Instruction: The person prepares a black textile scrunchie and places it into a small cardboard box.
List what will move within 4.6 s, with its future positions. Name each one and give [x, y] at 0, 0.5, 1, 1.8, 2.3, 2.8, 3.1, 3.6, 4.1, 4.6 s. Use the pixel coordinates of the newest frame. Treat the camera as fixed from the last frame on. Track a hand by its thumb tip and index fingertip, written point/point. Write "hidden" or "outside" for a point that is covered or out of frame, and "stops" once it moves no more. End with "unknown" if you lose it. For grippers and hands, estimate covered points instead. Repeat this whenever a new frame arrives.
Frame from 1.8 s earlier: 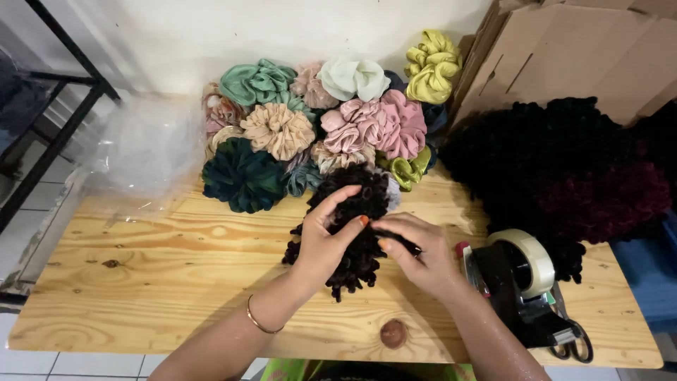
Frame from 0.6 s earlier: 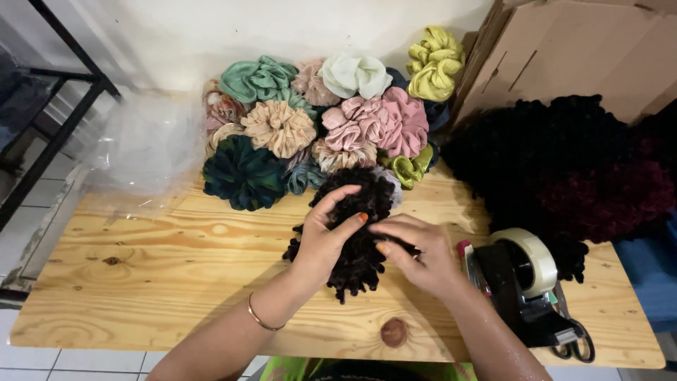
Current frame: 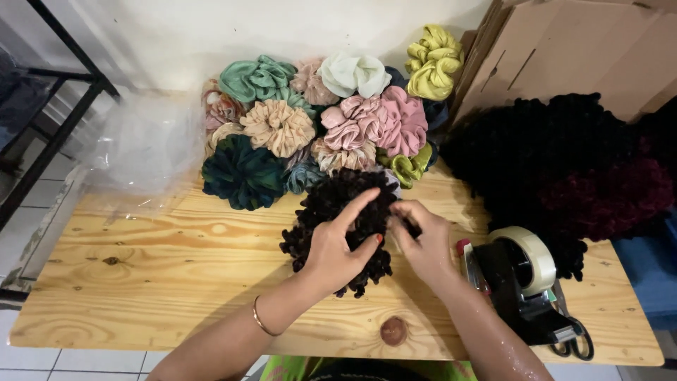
small black thread snips: [407, 224] [383, 225] [440, 216] [432, 211] [394, 227] [402, 220] [395, 234] [412, 217] [399, 234] [413, 215]
left hand: [377, 231]/[361, 177] [376, 254]/[367, 180] [371, 241]/[368, 198] [359, 229]/[375, 196] [364, 222]/[369, 192] [363, 216]/[372, 203] [366, 221]/[371, 192] [359, 225]/[353, 209] [363, 212]/[361, 206] [365, 219]/[367, 206]
right hand: [392, 217]/[391, 206] [357, 232]/[368, 206] [402, 211]/[412, 193] [423, 201]/[408, 187] [383, 220]/[373, 206] [392, 212]/[384, 202] [380, 225]/[369, 221] [398, 209]/[389, 199] [378, 234]/[376, 223] [396, 212]/[393, 204]

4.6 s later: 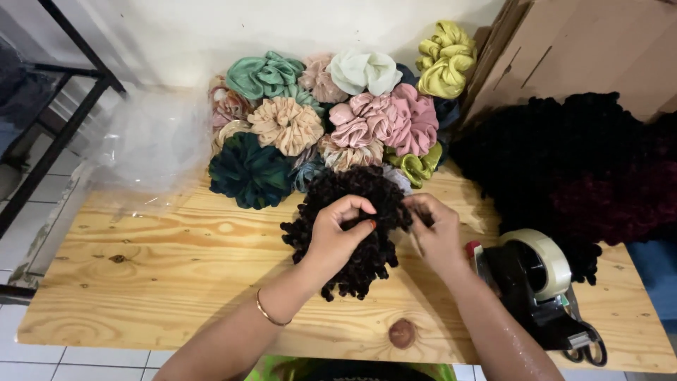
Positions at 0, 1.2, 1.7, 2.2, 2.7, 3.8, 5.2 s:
black fringed scrunchie: [346, 230] [340, 229] [336, 226] [336, 227] [337, 227] [338, 229] [333, 225]
small black thread snips: [422, 217] [404, 246] [406, 236] [411, 223] [409, 231] [414, 223] [401, 238]
right hand: [405, 214]/[402, 207] [382, 246]/[376, 238] [392, 229]/[380, 226] [395, 218]/[391, 205] [397, 228]/[389, 217] [400, 217]/[393, 204] [385, 235]/[377, 222]

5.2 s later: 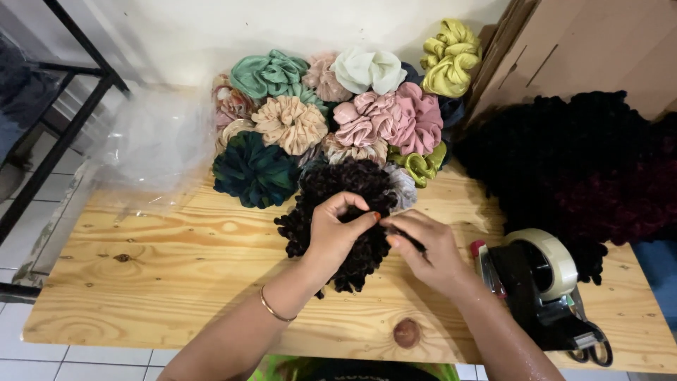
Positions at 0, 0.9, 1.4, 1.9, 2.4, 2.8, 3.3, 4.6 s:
small black thread snips: [406, 237] [407, 233] [404, 229] [406, 228] [406, 235] [406, 231] [407, 231] [422, 222]
left hand: [377, 217]/[371, 206] [378, 216]/[377, 194] [383, 221]/[383, 194] [382, 219]/[381, 191] [379, 214]/[379, 194] [381, 219]/[380, 195] [377, 225]/[383, 197] [378, 215]/[375, 203]
right hand: [390, 234]/[382, 220] [397, 232]/[385, 214] [392, 226]/[383, 211] [400, 222]/[390, 218] [389, 231]/[383, 221] [396, 229]/[384, 215] [396, 228]/[384, 213] [414, 212]/[401, 201]

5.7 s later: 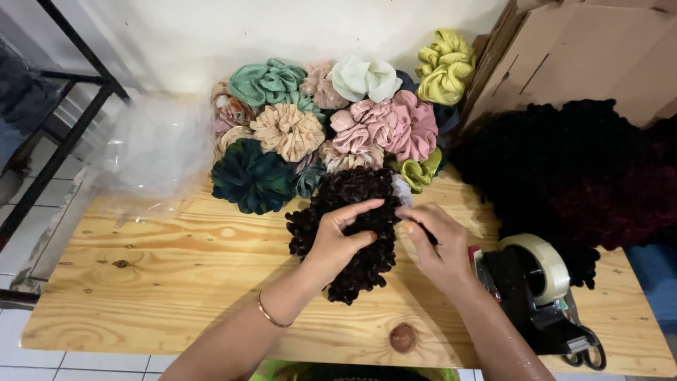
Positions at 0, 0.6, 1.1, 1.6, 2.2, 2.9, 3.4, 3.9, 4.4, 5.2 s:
small black thread snips: [421, 229] [407, 229] [406, 231] [419, 234] [411, 231] [410, 231] [403, 235] [423, 236] [412, 239] [418, 240]
left hand: [378, 235]/[384, 198] [383, 222]/[381, 198] [378, 211]/[382, 200] [370, 218]/[372, 199] [380, 232]/[383, 202] [374, 223]/[375, 204] [375, 227]/[380, 208] [373, 221]/[384, 211] [370, 215]/[367, 207] [394, 236]/[385, 204]
right hand: [409, 220]/[396, 208] [394, 226]/[386, 213] [386, 226]/[385, 214] [399, 229]/[388, 216] [399, 222]/[386, 211] [394, 229]/[389, 219] [397, 231]/[388, 218] [391, 240]/[397, 208] [388, 241]/[392, 232] [388, 240]/[389, 223]

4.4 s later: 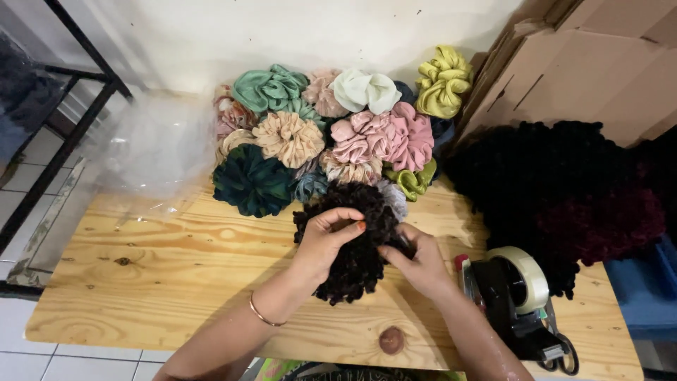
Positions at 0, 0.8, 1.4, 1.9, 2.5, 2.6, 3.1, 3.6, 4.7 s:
left hand: [366, 224]/[364, 217] [388, 247]/[381, 216] [377, 234]/[376, 214] [374, 239]/[377, 214] [373, 234]/[376, 207] [373, 236]/[373, 213] [375, 225]/[374, 215] [370, 230]/[362, 212] [388, 253]/[389, 219]
right hand: [382, 249]/[386, 241] [382, 251]/[384, 235] [396, 246]/[387, 226] [391, 242]/[387, 230] [399, 242]/[392, 226] [397, 243]/[391, 236] [389, 247]/[385, 240] [392, 246]/[385, 232] [393, 231]/[392, 228]

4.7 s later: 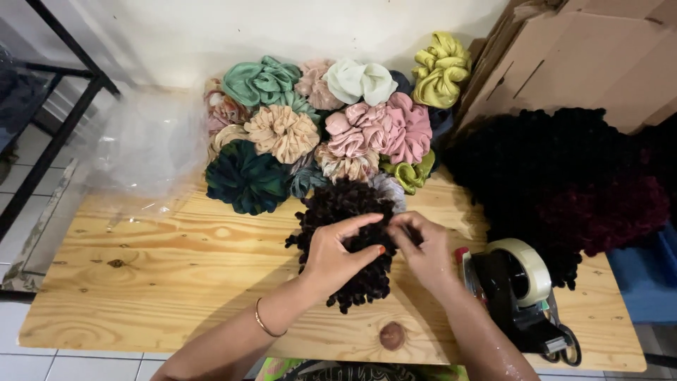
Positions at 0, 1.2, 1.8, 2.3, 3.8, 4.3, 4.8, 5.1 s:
small black thread snips: [410, 234] [406, 237] [393, 238] [397, 242] [406, 236] [392, 253] [405, 242] [396, 241]
left hand: [385, 249]/[385, 214] [369, 232]/[371, 203] [366, 220]/[371, 203] [374, 226]/[374, 206] [374, 236]/[378, 205] [370, 225]/[371, 207] [371, 225]/[366, 209] [377, 232]/[380, 217]
right hand: [391, 226]/[389, 223] [395, 234]/[386, 215] [387, 237]/[377, 220] [378, 240]/[377, 222] [397, 231]/[387, 226] [375, 246]/[372, 240] [394, 235]/[382, 226] [386, 236]/[380, 221]

